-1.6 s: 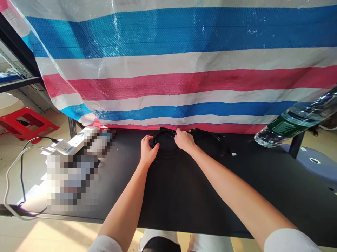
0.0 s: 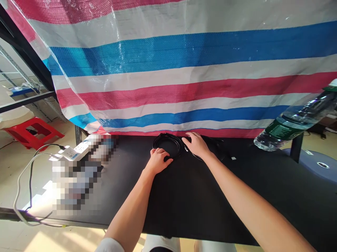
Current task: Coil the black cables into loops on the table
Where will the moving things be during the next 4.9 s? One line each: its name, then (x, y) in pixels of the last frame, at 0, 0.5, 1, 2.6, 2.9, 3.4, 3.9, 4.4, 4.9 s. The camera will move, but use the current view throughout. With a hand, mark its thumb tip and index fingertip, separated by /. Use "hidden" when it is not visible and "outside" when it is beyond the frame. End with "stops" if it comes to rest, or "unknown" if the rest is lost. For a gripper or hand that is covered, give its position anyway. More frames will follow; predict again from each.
black USB cable: (206, 148) (206, 148) hidden (193, 145) (200, 150) (204, 152) (199, 150) (201, 152) (194, 154)
left hand: (171, 159)/(171, 158) (172, 162)/(171, 154) (168, 152)/(166, 145) (113, 147)/(120, 155) (133, 136)/(138, 151) (165, 146)/(167, 150) (166, 148)/(168, 151) (174, 153)/(171, 163) (175, 151)/(173, 162)
right hand: (183, 138)/(183, 135) (220, 149)/(223, 148) unknown

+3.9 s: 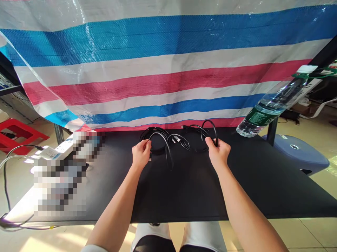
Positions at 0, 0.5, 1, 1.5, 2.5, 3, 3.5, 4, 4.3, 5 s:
black USB cable: (182, 141) (183, 142) (176, 145) (175, 151) (164, 152) (153, 139) (152, 137) (156, 138) stops
black USB cable: (195, 138) (195, 138) (195, 138) (195, 138) (195, 138) (195, 138) (195, 138) (195, 138) (195, 138) (213, 136)
left hand: (150, 142)/(153, 144) (159, 146)/(157, 155) (160, 144)/(158, 154) (168, 148)/(159, 157) (157, 141)/(149, 148) (147, 143)/(142, 136) (156, 150)/(154, 146) (157, 151)/(153, 143) (153, 147)/(151, 142) (154, 145)/(151, 139)
right hand: (203, 136)/(210, 147) (201, 138)/(207, 145) (181, 147)/(191, 153) (180, 152)/(193, 160) (174, 148)/(178, 154) (163, 137)/(164, 139) (162, 135)/(163, 132) (184, 138)/(183, 137) (204, 142)/(209, 141) (230, 132)/(234, 136)

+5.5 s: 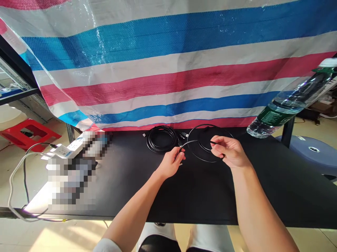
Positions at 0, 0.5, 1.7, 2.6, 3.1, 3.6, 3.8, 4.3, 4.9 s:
black USB cable: (206, 143) (185, 149) (191, 170) (186, 141) (182, 142) (180, 149) (181, 151) (182, 155) (184, 154)
left hand: (184, 152)/(185, 153) (132, 133)/(139, 152) (132, 129)/(137, 145) (116, 132)/(125, 145) (152, 135)/(151, 143) (162, 139)/(160, 147) (163, 140)/(161, 148) (165, 139)/(164, 150) (165, 141)/(165, 150)

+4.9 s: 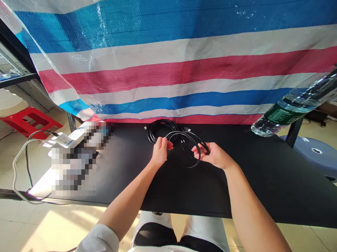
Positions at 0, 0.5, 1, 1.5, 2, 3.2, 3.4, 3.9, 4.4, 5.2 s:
black cable bundle: (163, 132) (163, 132) (163, 132) (163, 132) (160, 133) (196, 133) (200, 132) stops
black USB cable: (163, 130) (163, 130) (163, 130) (163, 130) (160, 130) (196, 132) (201, 131) stops
black USB cable: (185, 148) (184, 145) (188, 145) (185, 146) (161, 127) (196, 131) (199, 130) (199, 130) (201, 129) (195, 132)
left hand: (167, 134)/(166, 144) (164, 134)/(165, 140) (178, 144)/(174, 148) (178, 143)/(170, 151) (154, 131)/(148, 125) (149, 137)/(150, 135) (149, 137)/(149, 137) (151, 137)/(151, 140) (152, 138)/(153, 140) (165, 134)/(166, 138)
right hand: (192, 154)/(195, 153) (189, 145)/(203, 150) (192, 140)/(205, 151) (189, 143)/(196, 150) (174, 125)/(175, 128) (201, 147)/(201, 138) (209, 140)/(207, 127) (218, 133)/(217, 136) (212, 131)/(212, 136) (222, 131)/(217, 133)

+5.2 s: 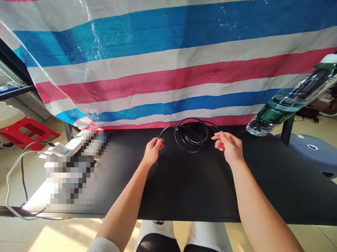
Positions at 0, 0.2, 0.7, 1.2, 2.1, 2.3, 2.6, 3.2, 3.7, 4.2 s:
black USB cable: (192, 135) (193, 136) (191, 153) (184, 134) (180, 138) (179, 138) (177, 141) (180, 149) (182, 149) (178, 149)
left hand: (162, 139)/(164, 143) (156, 140)/(159, 140) (144, 132)/(145, 141) (124, 137)/(126, 142) (148, 134)/(148, 142) (150, 135)/(149, 138) (152, 137)/(151, 140) (158, 139)/(157, 145) (174, 149)/(168, 143) (173, 150)/(166, 156)
right hand: (217, 134)/(213, 136) (220, 137)/(219, 134) (220, 146)/(218, 142) (255, 139)/(256, 145) (203, 144)/(204, 138) (199, 139)/(202, 145) (181, 150)/(195, 153) (195, 139)/(199, 149) (190, 149)/(197, 155) (183, 148)/(188, 154)

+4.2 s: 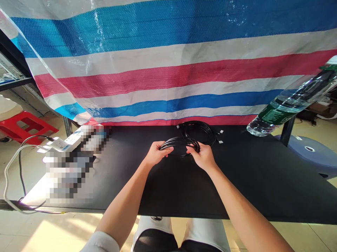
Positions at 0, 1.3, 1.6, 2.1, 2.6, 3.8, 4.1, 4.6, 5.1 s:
black USB cable: (199, 133) (199, 133) (199, 133) (199, 133) (199, 133) (197, 130) (195, 130) (194, 134) (192, 133)
black USB cable: (179, 147) (177, 156) (167, 145) (159, 132) (157, 135) stops
left hand: (174, 148)/(167, 154) (177, 176)/(173, 150) (172, 159)/(163, 141) (162, 143)/(157, 131) (163, 149)/(162, 139) (176, 149)/(173, 140) (173, 138)/(174, 147) (161, 136)/(160, 139) (157, 134)/(154, 146)
right hand: (185, 146)/(188, 152) (183, 147)/(181, 147) (181, 147)/(180, 145) (197, 137)/(195, 142) (212, 136)/(212, 137) (214, 135)/(218, 135) (211, 136)/(212, 137) (217, 138)/(216, 134) (219, 145)/(220, 139)

